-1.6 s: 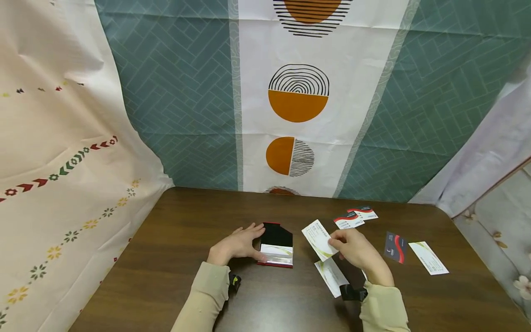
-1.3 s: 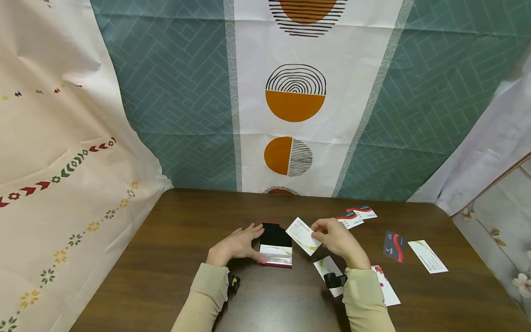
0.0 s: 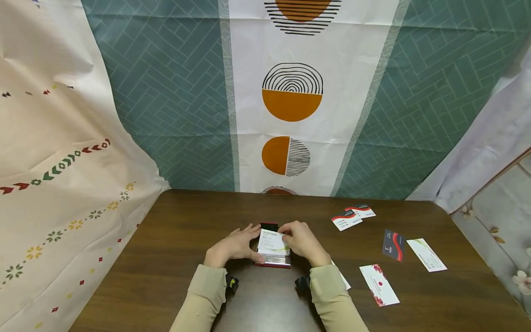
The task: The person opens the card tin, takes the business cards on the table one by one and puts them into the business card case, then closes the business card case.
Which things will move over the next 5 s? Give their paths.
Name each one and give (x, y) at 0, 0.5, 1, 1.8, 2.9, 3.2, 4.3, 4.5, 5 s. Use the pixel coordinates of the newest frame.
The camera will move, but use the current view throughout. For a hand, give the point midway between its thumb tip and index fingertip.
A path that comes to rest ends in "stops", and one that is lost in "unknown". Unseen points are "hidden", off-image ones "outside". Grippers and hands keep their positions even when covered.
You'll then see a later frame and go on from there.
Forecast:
white business card with green swoosh: (343, 279) (343, 279) (343, 279) (343, 279) (343, 279) (329, 275) (337, 282) (327, 272) (309, 252)
right hand: (279, 236) (277, 243) (276, 248) (277, 250) (326, 264) (321, 269) (331, 263) (332, 259) (318, 244)

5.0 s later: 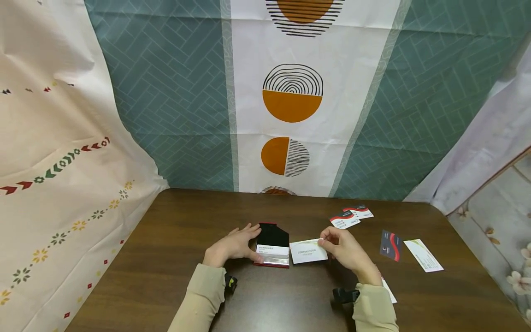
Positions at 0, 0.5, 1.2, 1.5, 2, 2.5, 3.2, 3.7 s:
white business card with green swoosh: (309, 251) (285, 241) (273, 243) (273, 246) (272, 250) stops
right hand: (317, 243) (295, 236) (283, 235) (282, 240) (280, 246) (280, 251) (314, 223) (379, 228)

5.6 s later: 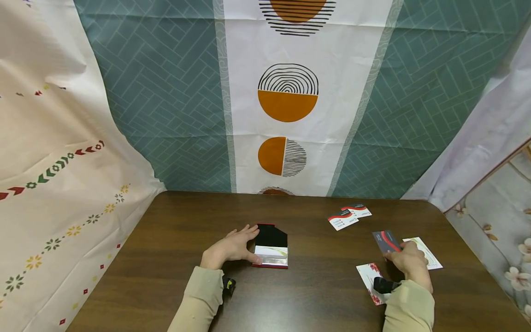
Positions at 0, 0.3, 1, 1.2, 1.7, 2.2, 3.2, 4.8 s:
dark gray business card with red stripe: (387, 243) (379, 242) (326, 226) (312, 228) (292, 233) (274, 236) (268, 251) (271, 253)
right hand: (393, 252) (391, 245) (334, 226) (320, 226) (299, 230) (281, 232) (274, 247) (373, 226)

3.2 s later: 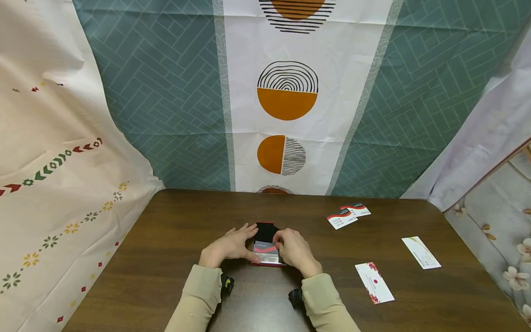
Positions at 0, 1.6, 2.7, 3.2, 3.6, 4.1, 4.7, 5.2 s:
white business card with green swoosh: (421, 253) (421, 253) (427, 259) (429, 262) (431, 268) (432, 263) (376, 223) (333, 212)
right hand: (273, 246) (372, 225) (417, 253) (426, 260) (426, 257) (423, 248) (381, 214) (341, 209)

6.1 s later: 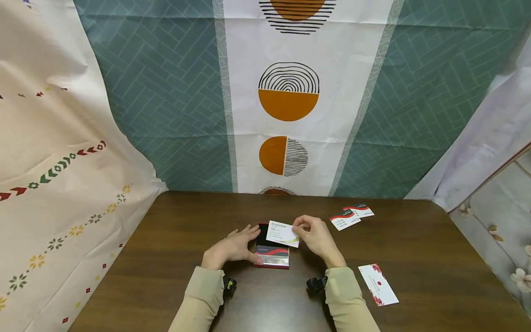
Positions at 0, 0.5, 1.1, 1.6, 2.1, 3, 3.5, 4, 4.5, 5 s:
white business card with green swoosh: (283, 234) (272, 243) (271, 252) stops
white business card with red flowers: (378, 285) (378, 285) (378, 285) (378, 285) (378, 285) (378, 285) (377, 282) (376, 275) (365, 269) (353, 257)
right hand: (291, 230) (279, 236) (279, 250) (278, 251) (282, 246) (357, 262) (377, 282) (376, 279) (369, 262) (356, 251)

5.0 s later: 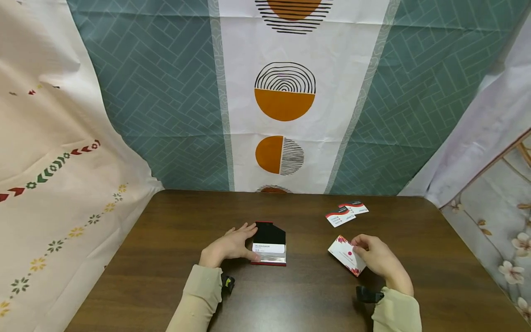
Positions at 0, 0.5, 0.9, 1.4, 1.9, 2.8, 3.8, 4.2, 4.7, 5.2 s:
white business card with red flowers: (348, 255) (335, 251) (314, 239) (289, 232) (273, 236) (268, 249) stops
right hand: (351, 249) (338, 244) (317, 233) (292, 225) (273, 227) (269, 244) (269, 237) (292, 227) (328, 221) (343, 219)

